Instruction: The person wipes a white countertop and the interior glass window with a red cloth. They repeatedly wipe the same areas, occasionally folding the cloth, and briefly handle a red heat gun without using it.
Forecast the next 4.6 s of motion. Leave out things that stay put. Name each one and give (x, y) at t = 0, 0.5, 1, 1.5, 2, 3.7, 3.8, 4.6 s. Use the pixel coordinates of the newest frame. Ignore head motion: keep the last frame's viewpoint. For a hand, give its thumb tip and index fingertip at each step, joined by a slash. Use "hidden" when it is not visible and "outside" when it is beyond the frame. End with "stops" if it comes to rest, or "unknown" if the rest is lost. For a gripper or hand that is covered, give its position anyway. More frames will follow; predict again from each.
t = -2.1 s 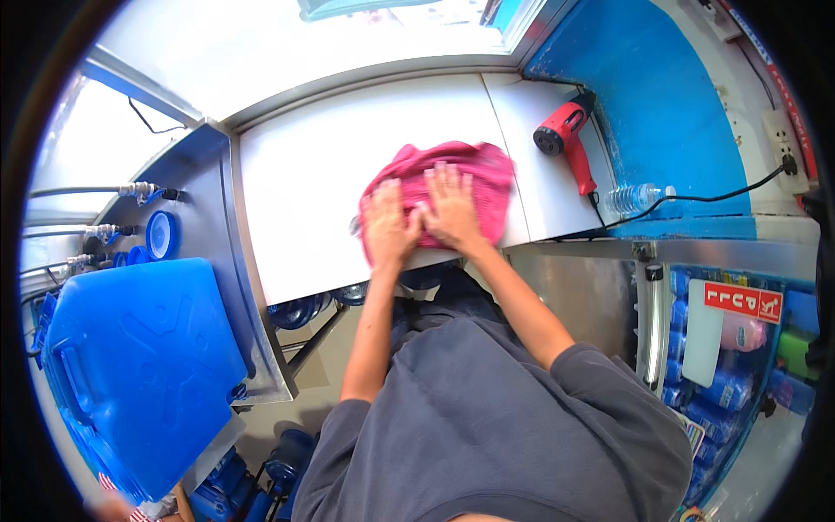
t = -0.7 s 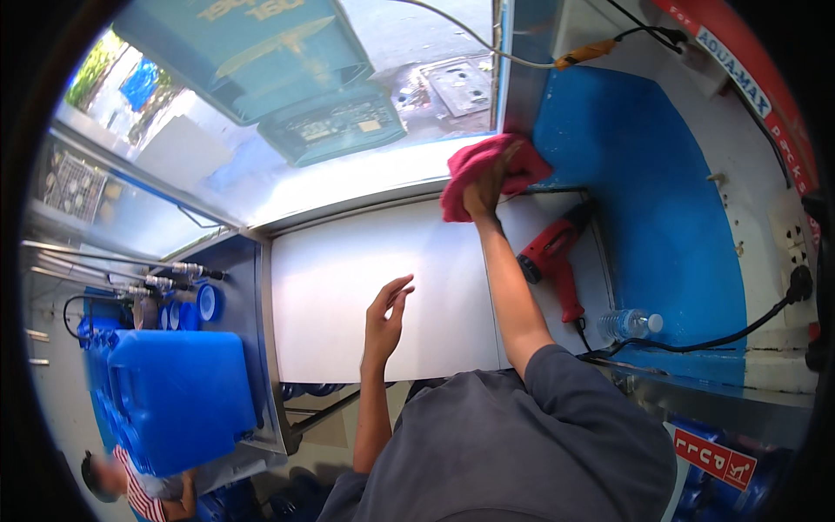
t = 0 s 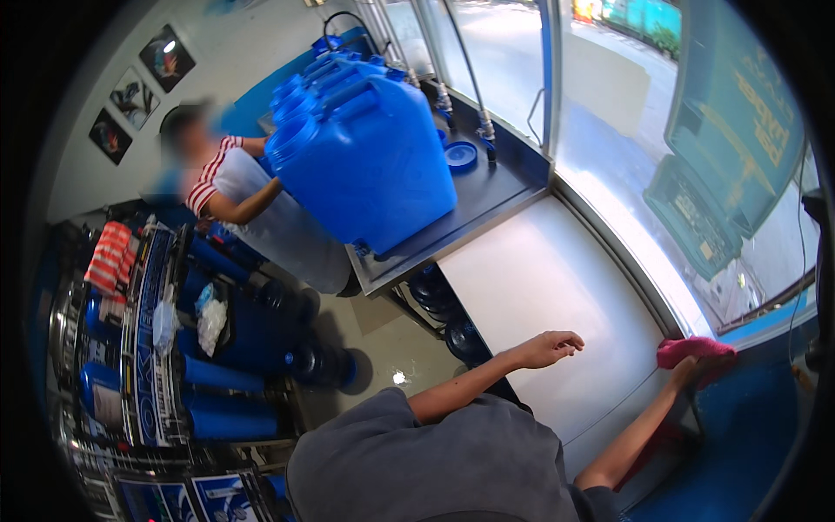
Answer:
pinkish-red cloth: (691, 354) (618, 345) (609, 345) stops
blue printed plastic seal: hidden hidden hidden hidden hidden (314, 300) (310, 298) (338, 214)
left hand: (571, 351)/(580, 346) (520, 332)/(527, 325) (402, 268)/(412, 263) (374, 234)/(367, 228) (374, 263)/(376, 253) (319, 299)/(328, 296) (313, 295)/(320, 295) (322, 197)/(333, 202)
right hand: (704, 342)/(727, 348) (622, 332)/(626, 318) (581, 286)/(595, 264) (520, 218)/(527, 187) unknown

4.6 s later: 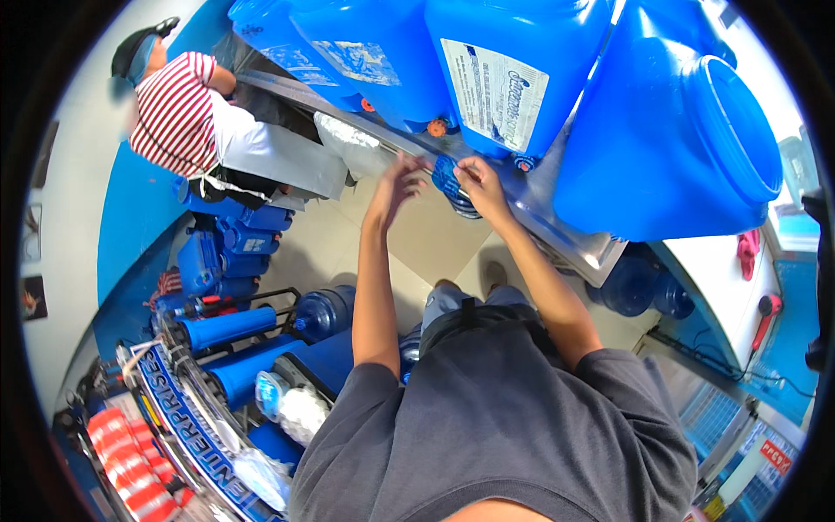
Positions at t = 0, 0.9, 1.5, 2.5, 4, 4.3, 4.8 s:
red heat gun: (768, 311) (768, 311) (768, 311) (768, 311) (760, 303) (756, 309) (765, 337)
blue printed plastic seal: (447, 177) (439, 182) (442, 148) (440, 151) hidden hidden hidden
left hand: (414, 158)/(425, 160) (452, 153)/(429, 148) (414, 145)/(420, 148) (425, 156)/(427, 144) (374, 159)/(365, 148) (371, 172)/(363, 163) (380, 163)/(375, 158)
right hand: (452, 172)/(454, 170) (450, 185)/(452, 184) (442, 143)/(446, 141) (441, 163)/(456, 151) (747, 323)/(756, 324) (746, 322)/(752, 325) (746, 335)/(755, 331)

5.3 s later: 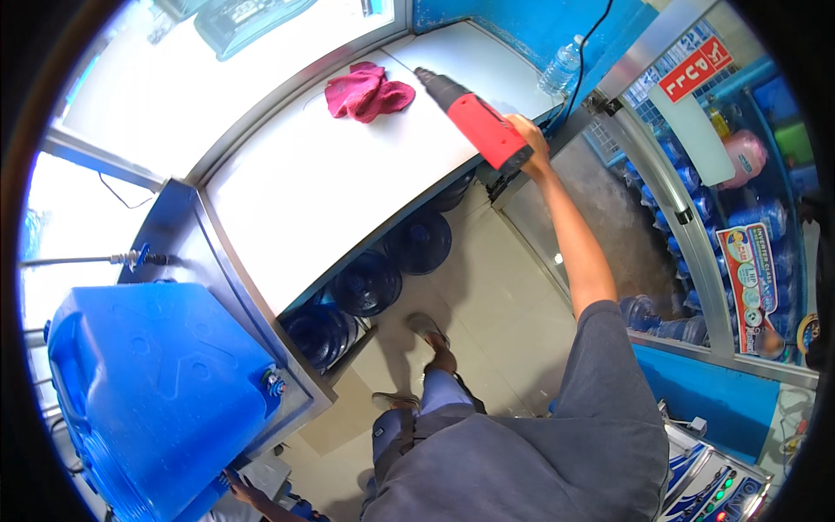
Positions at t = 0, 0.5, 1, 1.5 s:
red heat gun: (483, 127) (451, 85) (470, 80) (454, 117)
left hand: (235, 467)/(235, 467) (299, 488)/(297, 489) (498, 117)/(500, 87) (475, 121)/(469, 100)
right hand: (498, 134)/(499, 120) (475, 103)/(476, 84) (636, 135)/(647, 146) (613, 152)/(625, 165)

